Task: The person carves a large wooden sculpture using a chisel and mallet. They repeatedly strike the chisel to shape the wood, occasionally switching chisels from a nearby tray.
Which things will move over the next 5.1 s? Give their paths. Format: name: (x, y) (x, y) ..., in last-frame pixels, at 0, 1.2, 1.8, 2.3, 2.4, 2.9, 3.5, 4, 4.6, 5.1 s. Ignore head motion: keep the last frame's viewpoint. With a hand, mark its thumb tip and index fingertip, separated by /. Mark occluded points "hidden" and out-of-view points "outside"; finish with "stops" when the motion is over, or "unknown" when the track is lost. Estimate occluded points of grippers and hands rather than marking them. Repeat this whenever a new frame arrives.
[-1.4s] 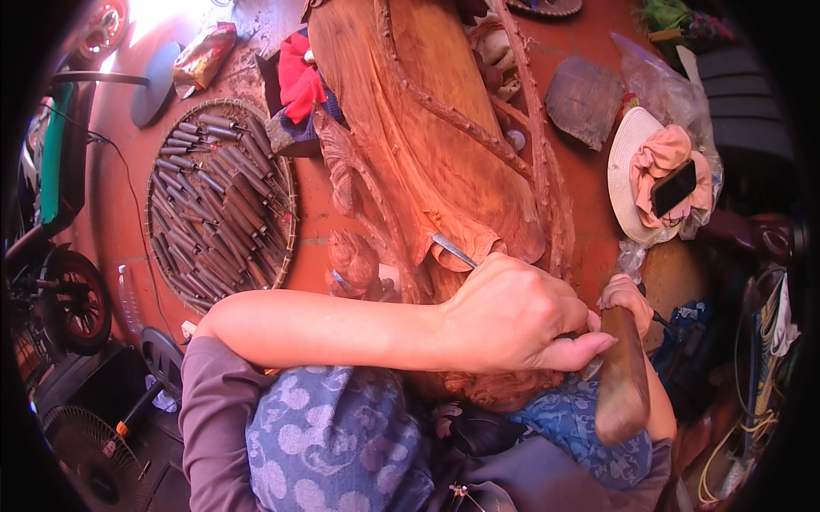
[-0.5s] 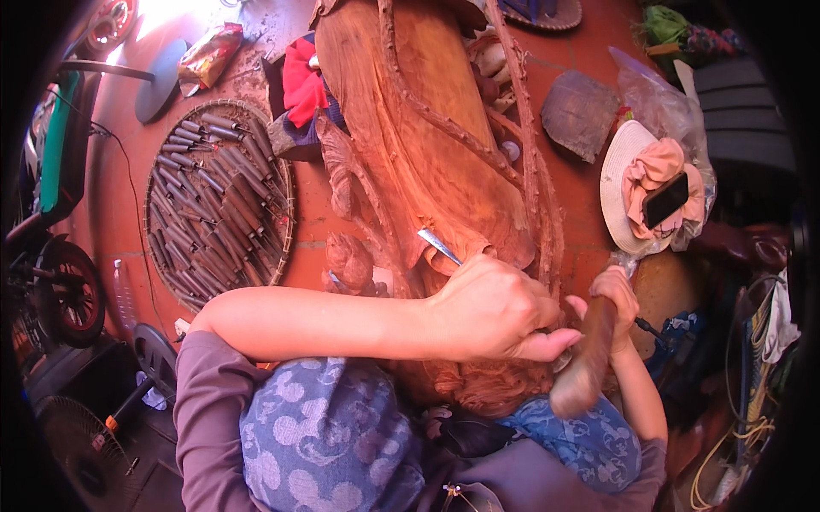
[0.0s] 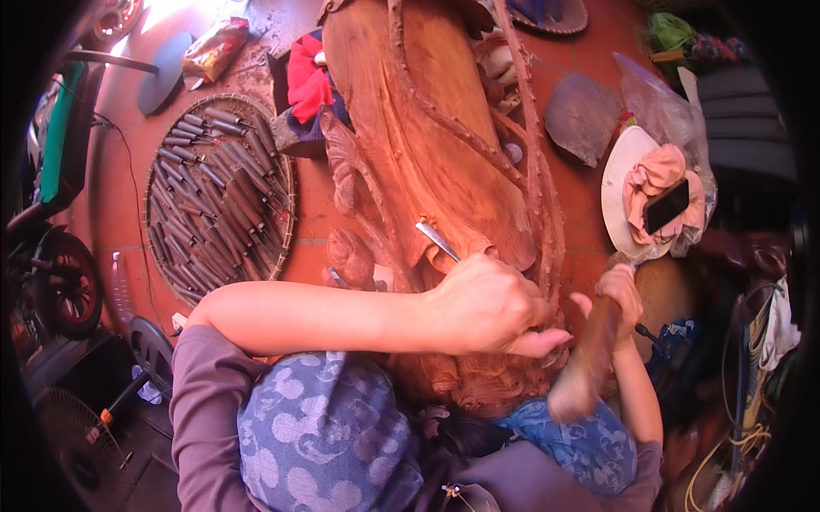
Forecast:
wooden mallet: (593, 348) (585, 318) (610, 325) (612, 330) (611, 331) (604, 334) (604, 327) (601, 324) (589, 303) (586, 299)
metal carving chisel: (456, 257) (446, 237) (466, 286) (481, 277) (481, 276) (475, 266) (470, 260) (466, 256) (459, 250) (455, 245)
left hand: (551, 342)/(511, 319) (531, 319)/(492, 300) (569, 361)/(527, 347) (592, 349)/(547, 334) (595, 346)/(550, 330) (588, 319)/(549, 314) (577, 318)/(542, 308) (565, 320)/(527, 308) (561, 318)/(515, 305) (550, 319)/(509, 304)
right hand: (572, 296)/(599, 294) (591, 271)/(614, 275) (590, 268)/(613, 269) (576, 279)/(602, 271) (574, 280)/(601, 273) (567, 280)/(596, 276) (563, 273)/(592, 273) (563, 271)/(590, 272) (574, 259)/(599, 261) (579, 249)/(602, 256)

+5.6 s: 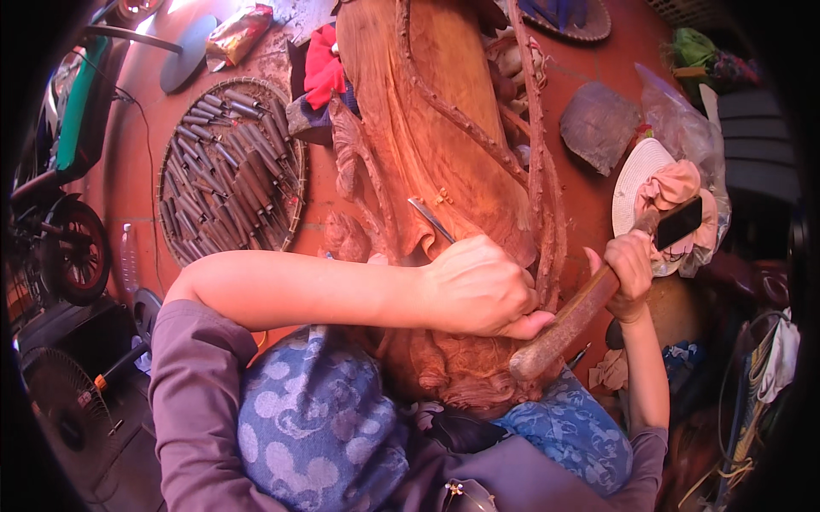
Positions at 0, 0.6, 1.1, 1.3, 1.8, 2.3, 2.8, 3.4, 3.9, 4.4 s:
wooden mallet: (584, 305) (600, 324) (609, 339) (607, 350) (610, 370) (607, 366) (627, 388) (603, 386) (589, 388) (571, 381)
metal carving chisel: (451, 239) (451, 242) (477, 301) (473, 305) (474, 286) (472, 284) (463, 272) (458, 272) (449, 268) (442, 265)
left hand: (535, 328)/(496, 306) (532, 336)/(482, 311) (536, 424)/(504, 387) (533, 436)/(499, 394) (553, 413)/(514, 378) (553, 411)/(514, 375) (556, 406)/(505, 369) (540, 403)/(500, 369) (524, 398)/(488, 362) (506, 395)/(476, 361)
right hand: (589, 258)/(610, 268) (594, 259)/(614, 266) (582, 286)/(612, 286) (577, 305)/(609, 302) (572, 322)/(608, 317) (569, 322)/(605, 316) (582, 340)/(623, 331) (583, 333)/(620, 333) (578, 333)/(613, 334) (562, 346)/(605, 337)

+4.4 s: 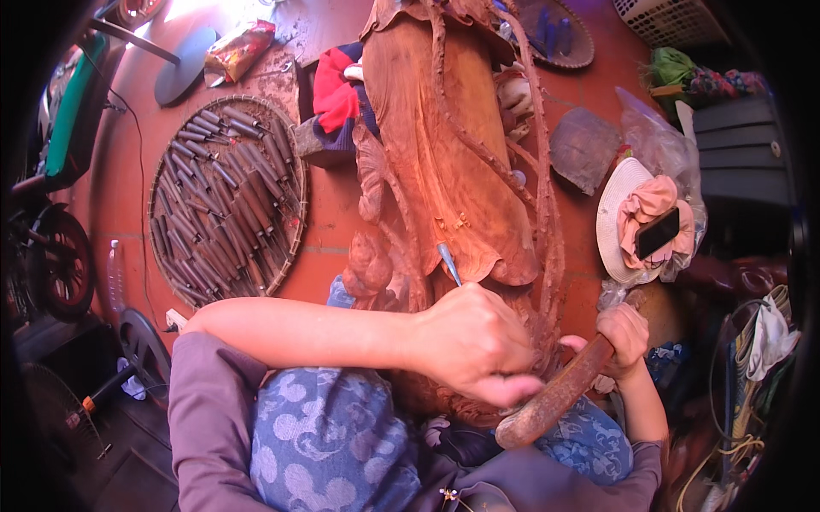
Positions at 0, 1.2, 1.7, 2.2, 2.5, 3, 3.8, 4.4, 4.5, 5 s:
wooden mallet: (573, 379) (580, 401) (571, 389) (561, 365) (566, 379) (567, 348) (603, 304) (607, 305) stops
metal carving chisel: (459, 282) (450, 278) (448, 275) (441, 266) (443, 264) (437, 239) (283, 238) (191, 296) (213, 299) hidden
left hand: (525, 393)/(494, 366) (502, 384)/(474, 358) (499, 378)/(467, 352) (488, 372)/(460, 346) (487, 367)/(461, 342) (484, 354)/(460, 330) (431, 291)/(433, 213) (178, 258)/(179, 272) (199, 266)/(199, 279) (217, 223)/(217, 229)
right hand: (561, 350)/(600, 337) (570, 343)/(602, 345) (573, 339)/(601, 345) (573, 324)/(599, 334) (574, 327)/(598, 338) (577, 316)/(604, 322) (564, 305)/(578, 285) (580, 303)/(588, 284) (587, 304)/(594, 287) (580, 304)/(590, 286)

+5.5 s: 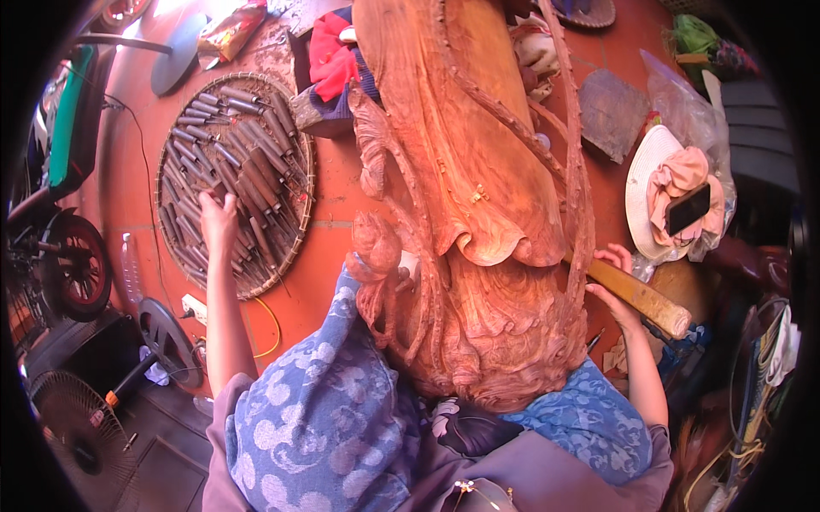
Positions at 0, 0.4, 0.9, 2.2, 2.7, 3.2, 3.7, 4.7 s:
wooden mallet: (628, 288) (645, 287) (659, 334) (601, 363) (604, 355) (593, 346) (592, 330) (624, 353)
narrow metal gouge chisel: (220, 195) (379, 244) (497, 275) (486, 251) (479, 247) (476, 239) (473, 231) (507, 262)
left hand: (230, 193)/(210, 193) (538, 334)/(554, 272) (577, 390)/(541, 351) (579, 345)/(528, 327) (564, 338)/(518, 321) (560, 331)/(513, 312) (552, 324)/(508, 305) (572, 367)/(533, 336)
right hand: (589, 287)/(602, 256) (596, 282)/(612, 269) (595, 321)/(624, 294) (587, 314)/(626, 305) (581, 323)/(625, 304) (590, 299)/(624, 299) (593, 286)/(623, 289) (597, 298)/(636, 290)

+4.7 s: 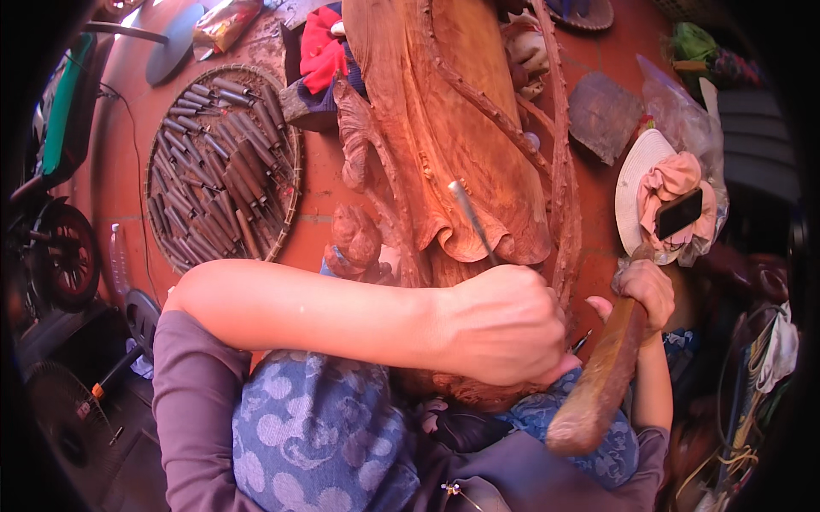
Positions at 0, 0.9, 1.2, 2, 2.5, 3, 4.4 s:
wooden mallet: (611, 356) (586, 348) (593, 353) (594, 345) (600, 337) (599, 337) (597, 371)
narrow metal gouge chisel: (493, 260) (475, 244) (473, 240) (465, 231) (463, 228) (461, 225) (473, 255)
left hand: (558, 369)/(518, 336) (567, 319)/(528, 308) (563, 322)/(521, 308) (548, 316)/(507, 299) (541, 314)/(496, 297) (534, 309)/(493, 294) (556, 358)/(515, 337)
right hand: (584, 299)/(625, 293) (574, 301)/(610, 293) (577, 296)/(611, 295) (575, 291)/(609, 291) (587, 290)/(616, 292) (596, 286)/(623, 298) (582, 310)/(623, 307)

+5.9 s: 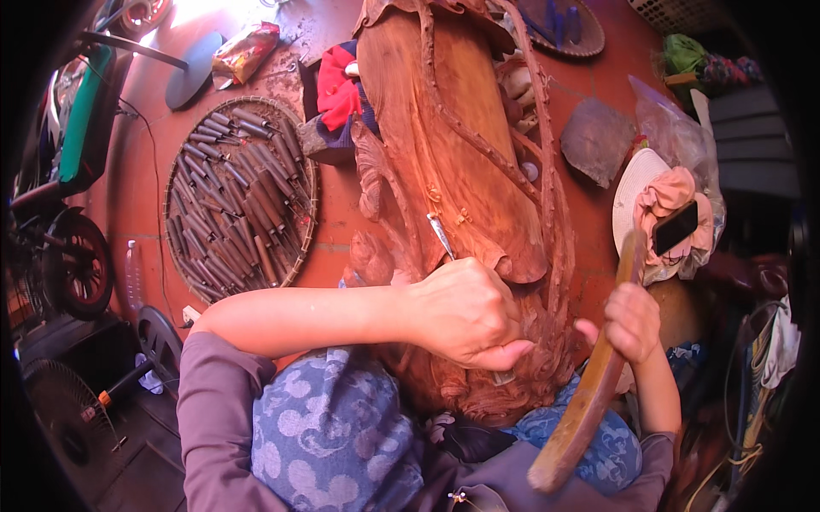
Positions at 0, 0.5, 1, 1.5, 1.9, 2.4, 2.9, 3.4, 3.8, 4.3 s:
wooden mallet: (600, 371) (590, 373) (581, 356) (588, 328) (597, 352) (601, 367) (593, 374) (583, 350) (600, 355) (599, 354)
narrow metal gouge chisel: (452, 256) (449, 248) (452, 241) (448, 231) (447, 216) (481, 284) (477, 264) (467, 254) (467, 251) (462, 249)
left hand: (519, 354)/(475, 332) (516, 343)/(473, 321) (515, 340)/(476, 317) (508, 323)/(468, 305) (506, 312)/(466, 295) (553, 376)/(513, 351) (562, 339)/(519, 328) (546, 329)/(506, 320) (546, 325)/(504, 315) (533, 325)/(490, 315)
right hand: (580, 315)/(609, 320) (575, 323)/(602, 326) (593, 296)/(616, 307) (598, 287)/(623, 302) (592, 295)/(618, 297) (583, 318)/(623, 309) (577, 324)/(612, 316) (575, 306)/(607, 302) (573, 309)/(607, 306) (581, 305)/(609, 305)

